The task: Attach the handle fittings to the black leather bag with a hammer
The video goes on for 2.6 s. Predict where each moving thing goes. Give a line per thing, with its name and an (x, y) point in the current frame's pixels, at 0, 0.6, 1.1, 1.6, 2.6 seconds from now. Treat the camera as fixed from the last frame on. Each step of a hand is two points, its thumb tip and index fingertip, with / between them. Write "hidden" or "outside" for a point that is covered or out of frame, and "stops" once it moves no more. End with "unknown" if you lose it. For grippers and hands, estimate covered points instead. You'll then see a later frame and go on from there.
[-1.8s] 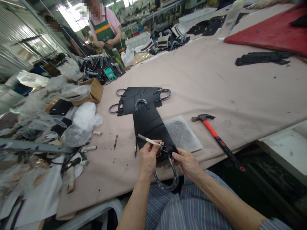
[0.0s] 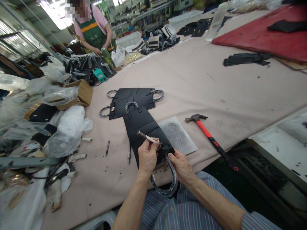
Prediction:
two-pronged metal punch: (149, 138) (147, 139) (148, 142) (152, 145) (158, 158)
left hand: (158, 141)/(158, 140) (157, 142)/(157, 140) (159, 145)/(158, 141) (160, 147)/(161, 144) (163, 157)/(164, 155)
right hand: (168, 154)/(165, 152) (167, 156)/(164, 150) (167, 154)/(165, 149) (168, 154)/(165, 149) (169, 163)/(172, 169)

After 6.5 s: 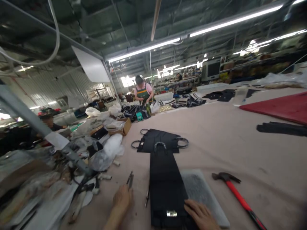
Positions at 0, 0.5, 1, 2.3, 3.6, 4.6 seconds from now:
metal punch with white tape: (147, 196) (147, 196) (147, 196) (147, 196) (147, 196) (145, 182)
left hand: (130, 190)/(131, 190) (154, 177)/(151, 175) (157, 183)/(154, 176) (157, 228)/(164, 225) (152, 196)/(150, 198) (152, 187)/(149, 187)
right hand: outside/(182, 211) outside/(184, 210) (197, 225)/(185, 210) (191, 228)/outside outside/(184, 207) (203, 229)/(184, 206)

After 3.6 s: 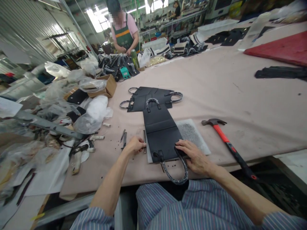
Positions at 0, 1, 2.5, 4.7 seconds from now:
red and black claw hammer: (226, 141) (226, 141) (226, 141) (213, 149)
metal punch with white tape: (144, 141) (138, 135) (159, 150) (165, 148)
left hand: (146, 145)/(144, 146) (145, 139)/(142, 139) (164, 152)/(163, 149) (167, 152)/(168, 151)
right hand: (190, 160)/(175, 148) (189, 159)/(175, 148) (187, 158)/(176, 148) (211, 155)/(219, 162)

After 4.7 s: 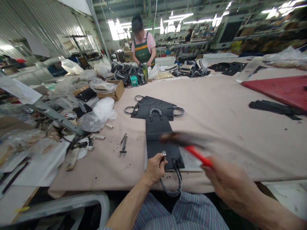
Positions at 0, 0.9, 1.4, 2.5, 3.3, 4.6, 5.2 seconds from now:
red and black claw hammer: (209, 164) (215, 165) (215, 165) (215, 165) (215, 165) hidden (225, 166)
right hand: (207, 168)/(213, 176) (180, 163)/(175, 158) stops

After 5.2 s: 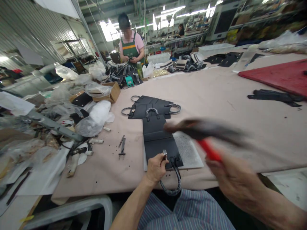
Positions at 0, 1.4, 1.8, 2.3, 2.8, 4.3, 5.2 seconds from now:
metal punch with white tape: (165, 155) hidden (134, 145) (132, 148) stops
thin dark metal punch: (121, 141) (121, 141) (121, 141) (121, 141) (121, 141) (156, 154) (157, 155)
right hand: (212, 160)/(211, 167) (185, 153)/(181, 148) (178, 162)/(174, 156) (174, 170)/(170, 160) (175, 166)/(171, 158) (176, 164)/(173, 156) (177, 163)/(173, 157)

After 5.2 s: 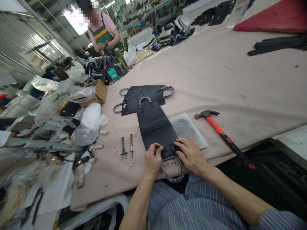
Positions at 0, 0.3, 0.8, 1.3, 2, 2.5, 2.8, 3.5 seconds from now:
red and black claw hammer: (223, 135) (223, 135) (222, 135) (214, 137) (195, 157) (204, 142) (218, 133) (223, 138)
thin dark metal punch: (157, 146) (157, 145) (158, 145) (160, 148) (162, 148) (163, 148) (163, 148) (137, 139)
left hand: (160, 147)/(162, 148) (160, 146)/(161, 148) (161, 146)/(162, 147) (163, 149)/(166, 151) (163, 150)/(166, 150) (163, 150)/(166, 152) (162, 150)/(166, 150) (140, 140)/(140, 141)
right hand: (179, 150)/(174, 144) (181, 151)/(176, 146) (216, 133)/(218, 130) (204, 125)/(205, 132) (187, 153)/(196, 158) (195, 145)/(203, 148) (211, 129)/(211, 133) (173, 151)/(167, 143)

